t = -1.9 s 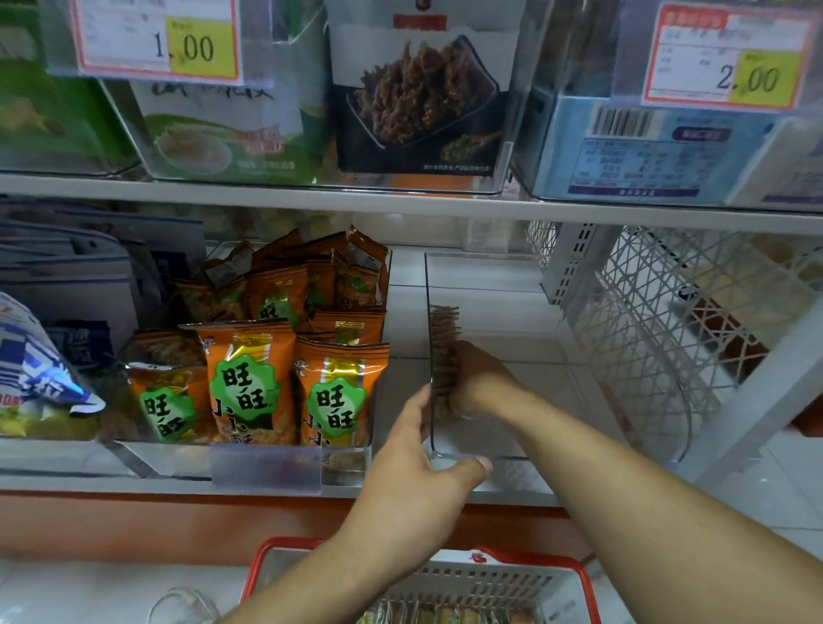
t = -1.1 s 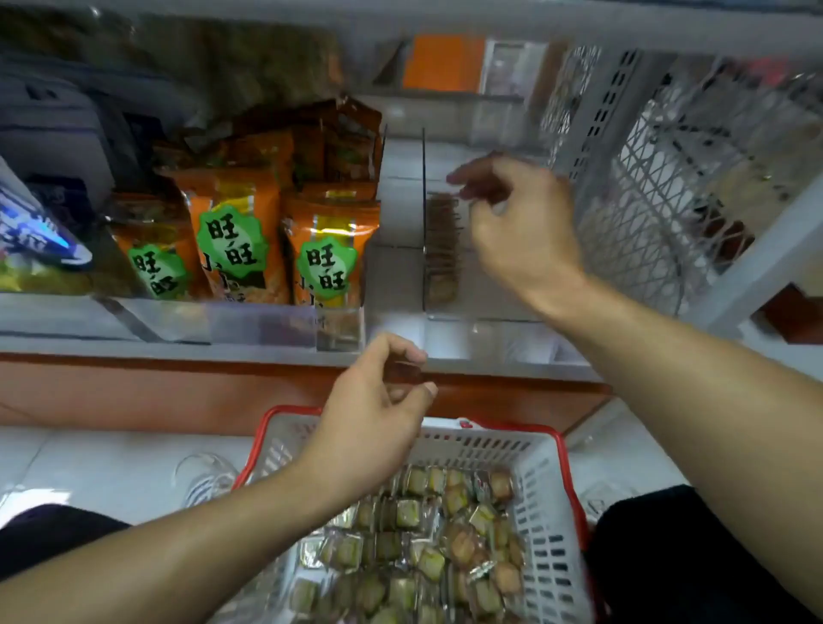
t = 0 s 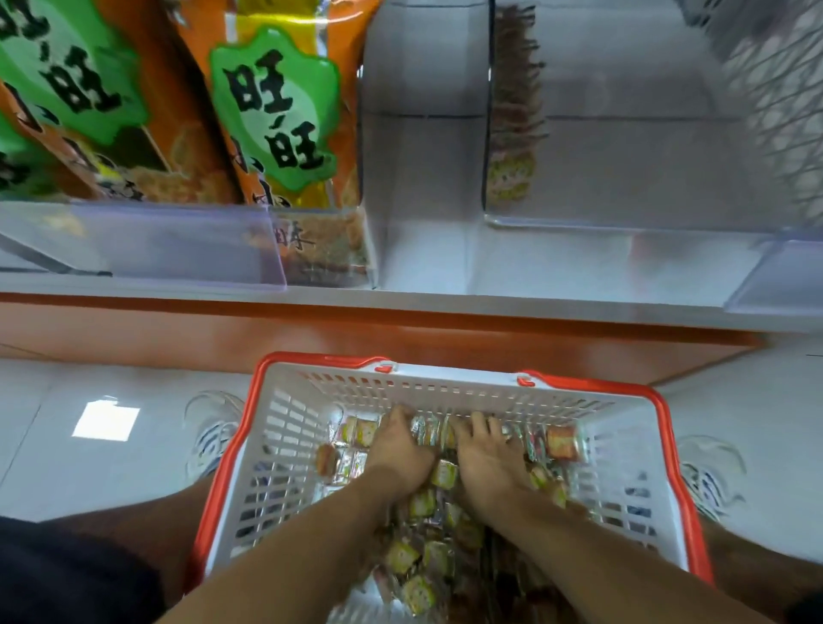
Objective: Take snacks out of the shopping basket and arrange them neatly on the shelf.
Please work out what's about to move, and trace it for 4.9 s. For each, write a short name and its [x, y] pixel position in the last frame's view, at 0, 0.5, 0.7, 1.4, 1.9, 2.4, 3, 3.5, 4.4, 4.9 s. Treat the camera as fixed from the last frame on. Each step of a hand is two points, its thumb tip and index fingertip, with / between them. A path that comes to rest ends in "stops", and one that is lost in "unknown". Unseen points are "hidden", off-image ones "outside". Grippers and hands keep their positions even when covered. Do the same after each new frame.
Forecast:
handful of yellow-label wrapped snacks: hidden hidden [442, 439] [565, 506] [520, 374] [497, 289] [479, 271] [495, 238] [398, 176] [337, 182]
left hand: [436, 450]/[414, 413] [449, 451]/[444, 421] [451, 443]/[447, 421] [582, 345]/[633, 383] [498, 239]/[619, 263] [497, 242]/[549, 253] [588, 192]/[558, 179] [593, 219]/[555, 153] [376, 121]/[453, 126] [292, 82]/[368, 93]
right hand: [457, 490]/[457, 417] [456, 490]/[456, 429] [478, 465]/[459, 416] unknown

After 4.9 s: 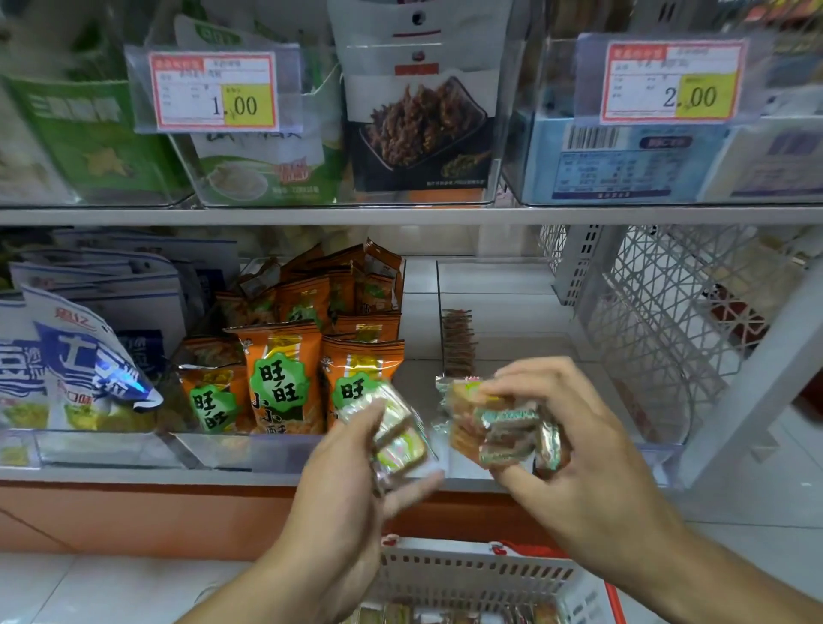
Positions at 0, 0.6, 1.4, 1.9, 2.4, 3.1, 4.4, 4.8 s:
handful of small wrapped snacks: [499, 425] [455, 464] [501, 448] [475, 411] [465, 406] [457, 408] stops
handful of yellow-label wrapped snacks: [388, 434] [405, 454] [424, 456] [436, 442] [438, 450] [437, 457] [436, 466] [454, 440]
left hand: [376, 402]/[400, 399] [433, 414]/[445, 410] [419, 418]/[434, 420] [431, 404]/[449, 409] [437, 412]/[448, 414] [434, 419]/[446, 421] [428, 433]/[465, 450] [428, 429]/[453, 419]
right hand: [484, 458]/[479, 395] [475, 487]/[425, 412] [488, 466]/[461, 439] [475, 442]/[464, 404] [474, 427]/[487, 415] [493, 439]/[506, 433] [434, 533]/[439, 438] [492, 417]/[479, 407]

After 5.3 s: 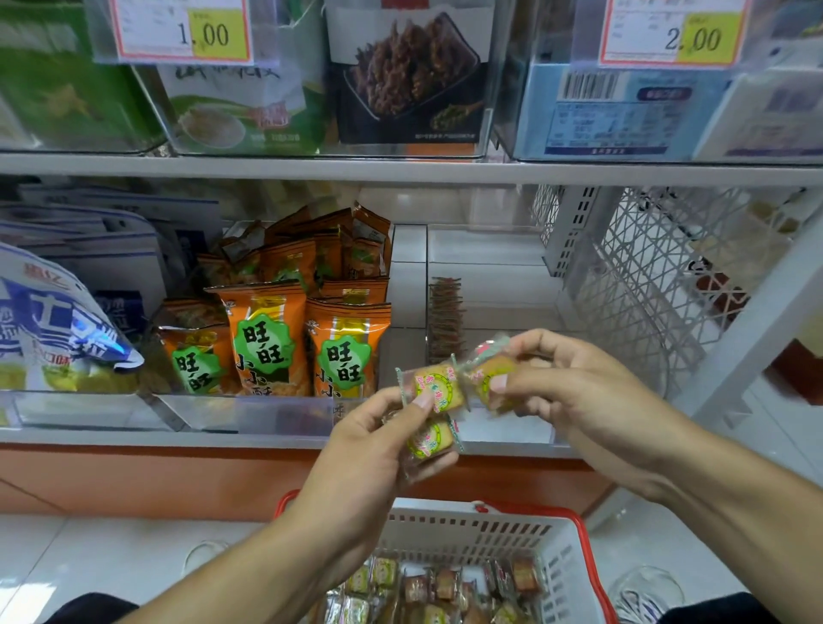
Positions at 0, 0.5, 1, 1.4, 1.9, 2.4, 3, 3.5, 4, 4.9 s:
handful of yellow-label wrapped snacks: [440, 401] [439, 407] [433, 393] [430, 412] [500, 345] [464, 375] [467, 377] [469, 381] [460, 387] [458, 381]
left hand: [430, 402]/[447, 401] [410, 386]/[448, 382] [416, 397]/[407, 338] [395, 384]/[417, 346] [418, 401]/[418, 336] [426, 397]/[429, 338] [433, 408]/[429, 349] [436, 408]/[430, 350] [444, 405]/[427, 347] [451, 419]/[429, 354]
right hand: [487, 389]/[489, 359] [457, 384]/[429, 391] [467, 398]/[433, 388] [439, 448]/[401, 390] [498, 367]/[488, 324] [460, 376]/[455, 386] [459, 383]/[453, 379] [463, 358]/[466, 379] [441, 378]/[459, 400] [448, 417]/[464, 408]

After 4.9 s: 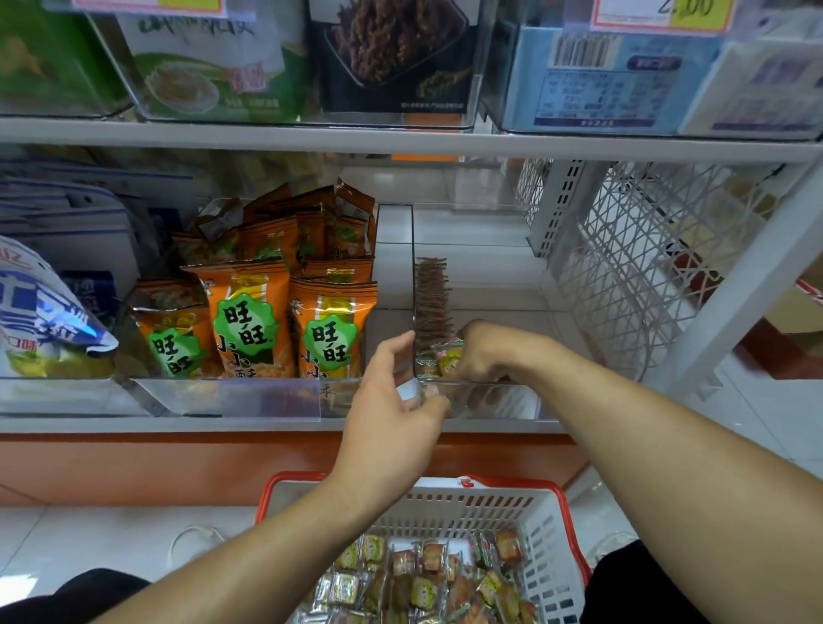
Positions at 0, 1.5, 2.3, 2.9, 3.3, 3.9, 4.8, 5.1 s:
handful of yellow-label wrapped snacks: [445, 360] [444, 397] stops
handful of small wrapped snacks: hidden hidden hidden [447, 562] [494, 472] [483, 386] [484, 370] [504, 423]
handful of yellow-label wrapped snacks: hidden hidden [419, 589] [415, 564] [445, 520] [444, 420] [454, 419] [455, 444]
left hand: [439, 396]/[416, 333] [435, 415]/[428, 343] [418, 607]/[417, 560] [411, 585]/[423, 557] [464, 497]/[490, 483] [444, 389]/[481, 389] [463, 391]/[485, 381] [480, 440]/[491, 433]
right hand: [435, 395]/[451, 386] [483, 237]/[480, 230] outside/[438, 593] [450, 586]/[433, 556] [455, 491]/[477, 434] [490, 407]/[467, 373] [487, 384]/[468, 320] [504, 449]/[464, 371]

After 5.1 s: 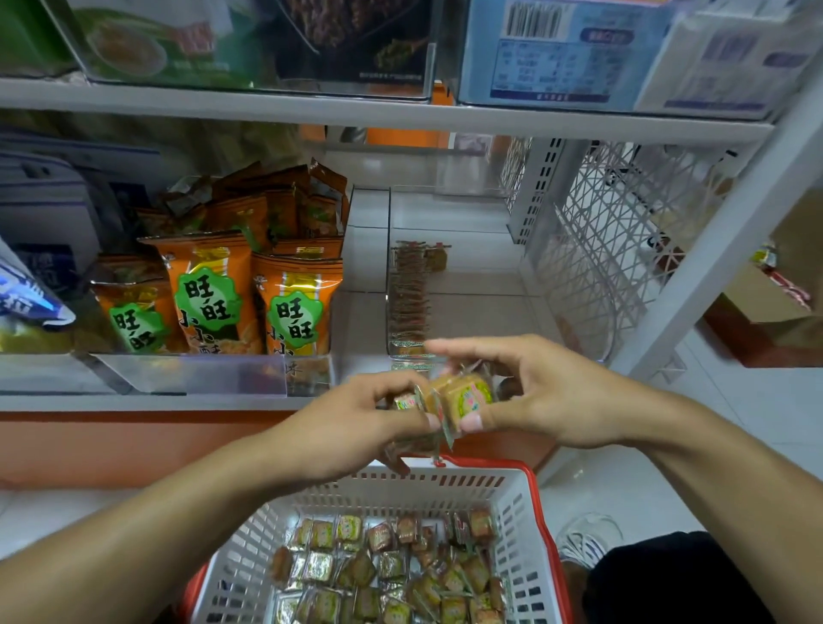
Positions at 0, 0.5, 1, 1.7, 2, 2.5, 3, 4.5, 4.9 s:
handful of small wrapped snacks: [463, 398] [480, 353] [456, 373] [483, 396] [487, 321] [433, 317] [449, 280] [438, 268] [438, 268]
handful of yellow-label wrapped snacks: [414, 418] [417, 386] [403, 407] [427, 450] [417, 376] [411, 381] [432, 364] [393, 341] [394, 323]
left hand: [439, 414]/[451, 408] [429, 404]/[409, 291] [443, 419]/[436, 346] [451, 450]/[454, 450] [431, 379]/[434, 382] [430, 360]/[439, 344] [447, 337]/[383, 277] [430, 360]/[386, 289] [423, 344]/[391, 278]
right hand: [461, 423]/[426, 347] [474, 369]/[447, 342] [456, 387]/[420, 369] [477, 421]/[457, 392] [488, 333]/[462, 318] [446, 320]/[421, 310] [453, 305]/[439, 283] [410, 355]/[392, 318] [408, 328]/[398, 314]

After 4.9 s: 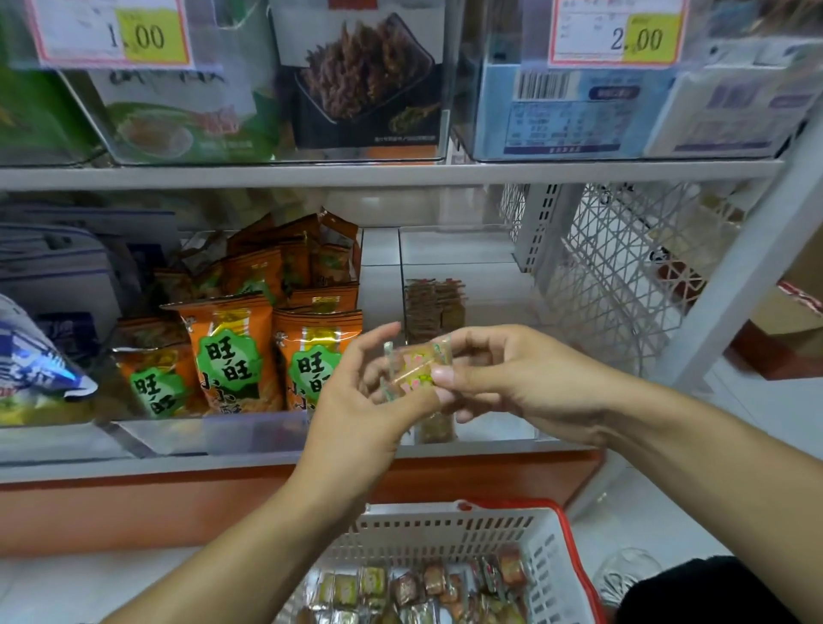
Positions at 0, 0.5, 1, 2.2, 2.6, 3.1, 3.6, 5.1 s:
handful of yellow-label wrapped snacks: [417, 371] [414, 347] [430, 375] [460, 314] [458, 321] [456, 330] stops
handful of small wrapped snacks: hidden hidden hidden hidden outside outside outside [498, 491]
left hand: [451, 396]/[412, 328] [370, 349]/[379, 331] [401, 351]/[406, 331] [467, 411]/[422, 327] [427, 481]/[421, 458] outside outside [462, 472]/[479, 469]
right hand: [436, 381]/[422, 365] [466, 336]/[444, 318] [443, 396]/[413, 357] [452, 324]/[464, 293] [440, 351]/[431, 357] outside outside [486, 465]/[450, 376]

